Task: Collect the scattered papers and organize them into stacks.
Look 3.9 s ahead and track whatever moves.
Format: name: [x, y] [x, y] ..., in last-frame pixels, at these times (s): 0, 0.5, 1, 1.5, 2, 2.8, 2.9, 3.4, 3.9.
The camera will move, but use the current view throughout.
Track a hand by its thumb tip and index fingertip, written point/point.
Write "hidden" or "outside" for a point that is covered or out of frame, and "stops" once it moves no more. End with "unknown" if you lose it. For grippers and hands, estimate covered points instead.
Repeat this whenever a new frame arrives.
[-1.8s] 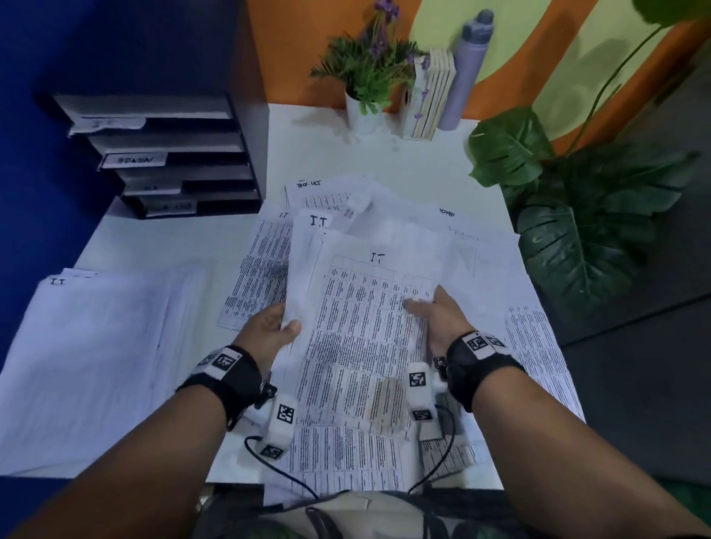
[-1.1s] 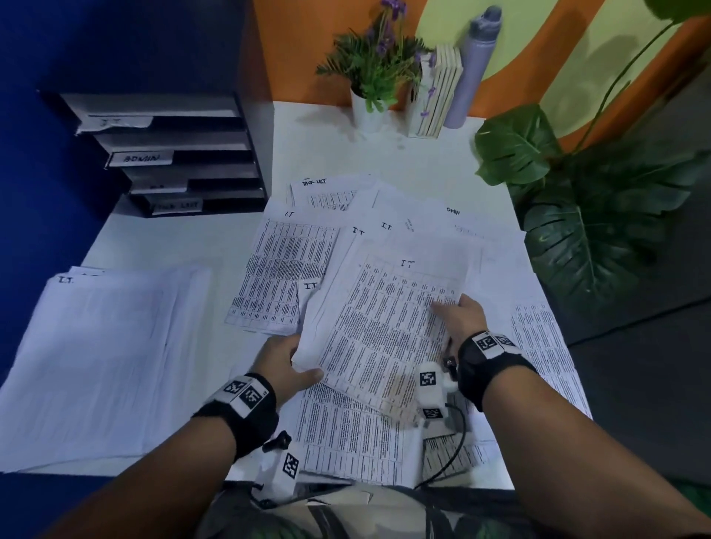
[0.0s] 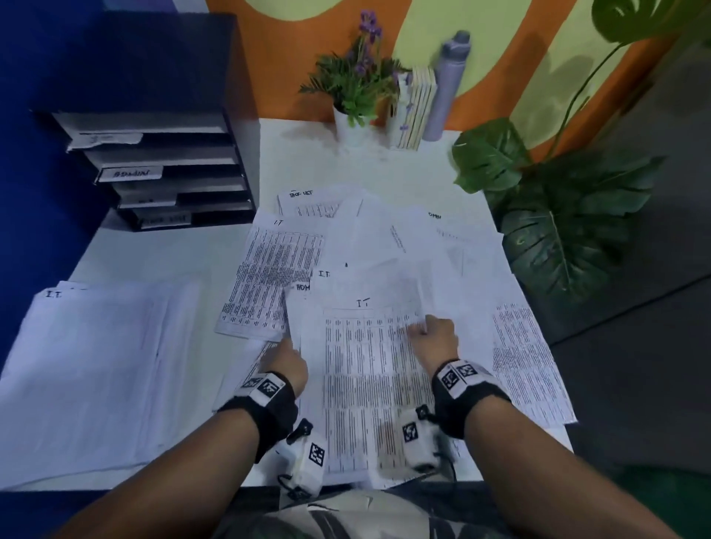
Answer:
stack of printed papers marked IT: [367, 372] [375, 304] [364, 274] [316, 275] [119, 350] [88, 369] stops
stack of printed papers marked Admin: hidden hidden hidden hidden [331, 282] [333, 283] [336, 281] [345, 278] [344, 264]
left hand: [292, 352]/[289, 335] [320, 319]/[312, 303] [314, 301]/[300, 253] [246, 309]/[239, 281] [13, 397]/[8, 387] [238, 303]/[216, 281] [245, 300]/[217, 275] [255, 310]/[227, 282] [269, 296]/[271, 277]
right hand: [413, 328]/[417, 335] [421, 282]/[420, 265] [409, 292]/[425, 243] [358, 285]/[366, 266] [225, 355]/[217, 326] [419, 304]/[419, 297] [437, 298]/[445, 291] [435, 303]/[458, 280] [470, 253]/[476, 243]

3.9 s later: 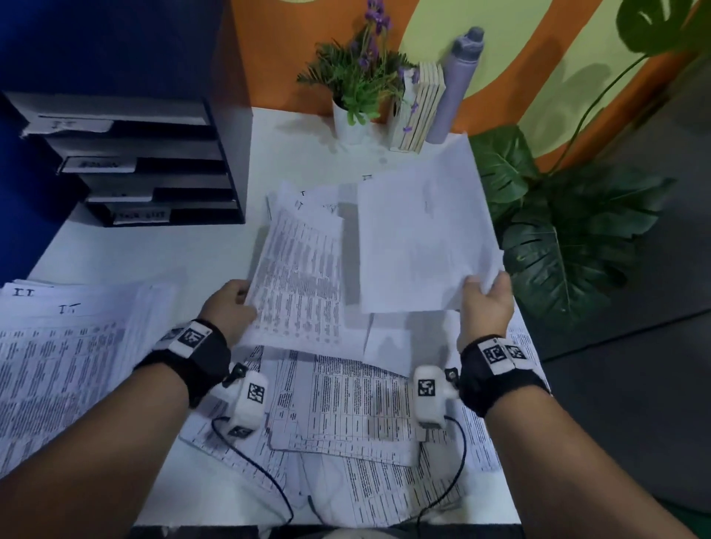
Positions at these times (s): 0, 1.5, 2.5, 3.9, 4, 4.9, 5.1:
stack of printed papers marked Admin: [333, 283] [373, 299] [323, 344] [289, 363] [295, 369] [300, 372] [297, 377]
left hand: [250, 310]/[254, 287] [289, 343]/[275, 319] [244, 357]/[239, 336] [249, 356]/[233, 339] [253, 348]/[233, 334] [254, 377]/[223, 324] [241, 377]/[216, 319]
right hand: [471, 276]/[479, 265] [488, 298]/[492, 307] [402, 335]/[399, 334] [425, 203]/[424, 204] [446, 181]/[441, 179] [420, 266]/[416, 270] [452, 269]/[447, 275]

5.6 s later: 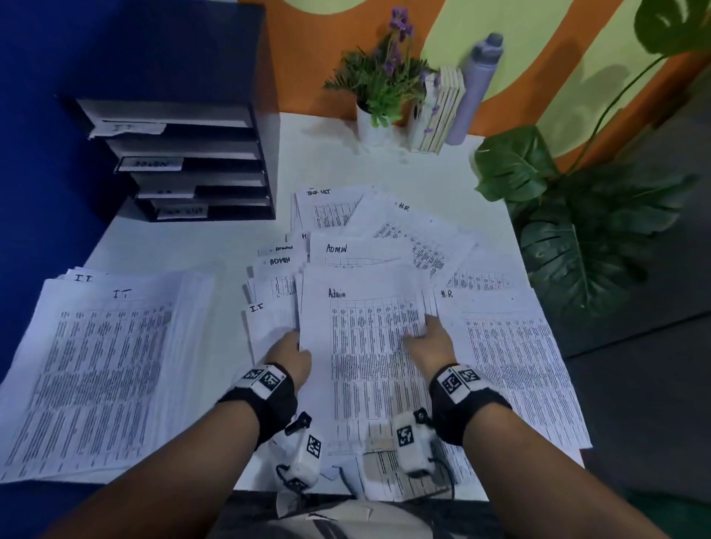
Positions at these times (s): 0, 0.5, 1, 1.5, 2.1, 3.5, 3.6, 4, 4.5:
stack of printed papers marked Admin: [361, 356] [328, 349] [336, 291] [361, 297] [356, 300] [300, 286] [268, 311] [121, 345] [94, 372]
stack of printed papers marked HR: [450, 289] [450, 289] [450, 289] [450, 289] [450, 289] [450, 289] [450, 289] [450, 289] [368, 319]
left hand: [304, 349]/[305, 343] [271, 338]/[264, 342] [272, 308]/[261, 283] [305, 315]/[291, 296] [303, 315]/[292, 282] [231, 328]/[220, 297] [187, 347]/[183, 320] [5, 406]/outside [222, 328]/[214, 302]
right hand: [410, 335]/[423, 313] [382, 331]/[384, 305] [377, 292]/[404, 267] [407, 307]/[435, 249] [419, 222]/[422, 140] [326, 280]/[353, 272] [283, 298]/[322, 280] [237, 338]/[232, 321] [361, 334]/[362, 327]

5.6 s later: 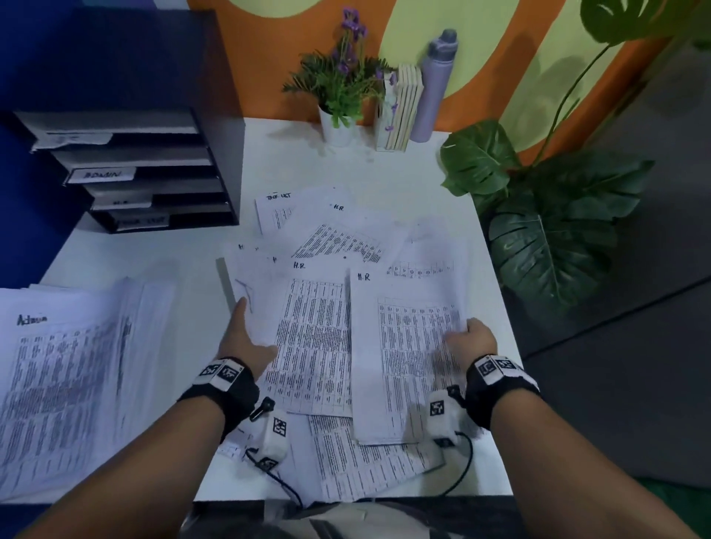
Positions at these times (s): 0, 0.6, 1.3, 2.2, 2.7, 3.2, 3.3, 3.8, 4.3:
stack of printed papers marked HR: [350, 339] [228, 354] [157, 402] [169, 366] [175, 398] [224, 375] [223, 363] [336, 353] [335, 336]
stack of printed papers marked Task List and HR: hidden [258, 366] [258, 366] [258, 366] [258, 366] [369, 329] [378, 322] hidden hidden
left hand: [273, 347]/[242, 300] [218, 341]/[206, 338] [218, 378]/[192, 363] [201, 376]/[178, 333] [222, 362]/[199, 359] [225, 374]/[216, 347] [232, 362]/[222, 334] [298, 349]/[287, 326] [309, 341]/[292, 302]
right hand: [453, 333]/[458, 337] [487, 253]/[488, 260] [324, 323]/[324, 332] [380, 163]/[383, 167] [329, 319]/[336, 308] [380, 336]/[382, 327] [401, 321]/[397, 319] [438, 317]/[447, 323] [408, 325]/[442, 306]

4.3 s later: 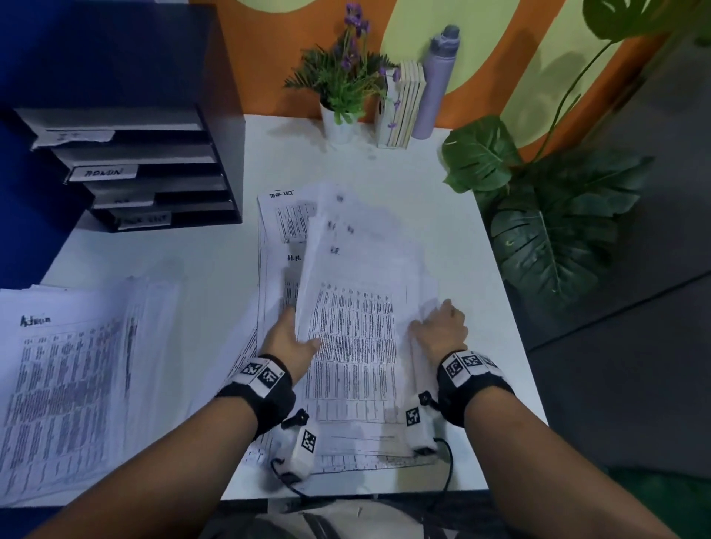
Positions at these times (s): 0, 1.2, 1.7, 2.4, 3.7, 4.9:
stack of printed papers marked HR: [358, 333] [299, 291] [305, 287] [304, 294] [78, 369] [36, 391]
stack of printed papers marked Task List and HR: hidden [323, 413] [323, 413] [323, 413] [323, 413] [340, 328]
left hand: [318, 339]/[299, 300] [260, 315]/[247, 274] [249, 295]/[236, 278] [266, 299]/[237, 267] outside [278, 328]/[278, 318]
right hand: [414, 322]/[447, 302] [313, 231]/[302, 149] [372, 276]/[416, 209] [366, 299]/[358, 248] [140, 344]/[147, 318] [399, 314]/[407, 309]

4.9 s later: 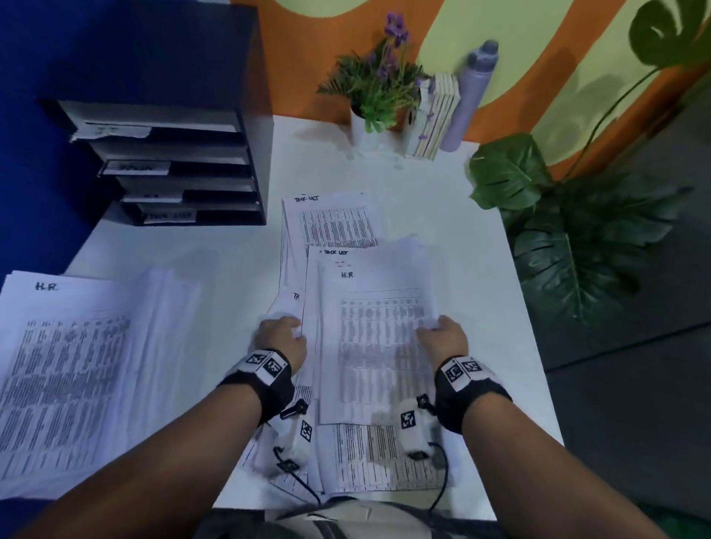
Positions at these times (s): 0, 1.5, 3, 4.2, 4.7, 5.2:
stack of printed papers marked Task List and HR: [367, 345] [315, 309] [290, 352] [270, 327] [287, 314] [306, 294]
left hand: [298, 335]/[297, 325] [288, 390]/[230, 325] [253, 332]/[242, 316] unknown
right hand: [420, 331]/[428, 325] [368, 267]/[367, 252] [345, 341]/[376, 302] [342, 295]/[348, 267] [363, 278]/[366, 254] [364, 266]/[364, 249]

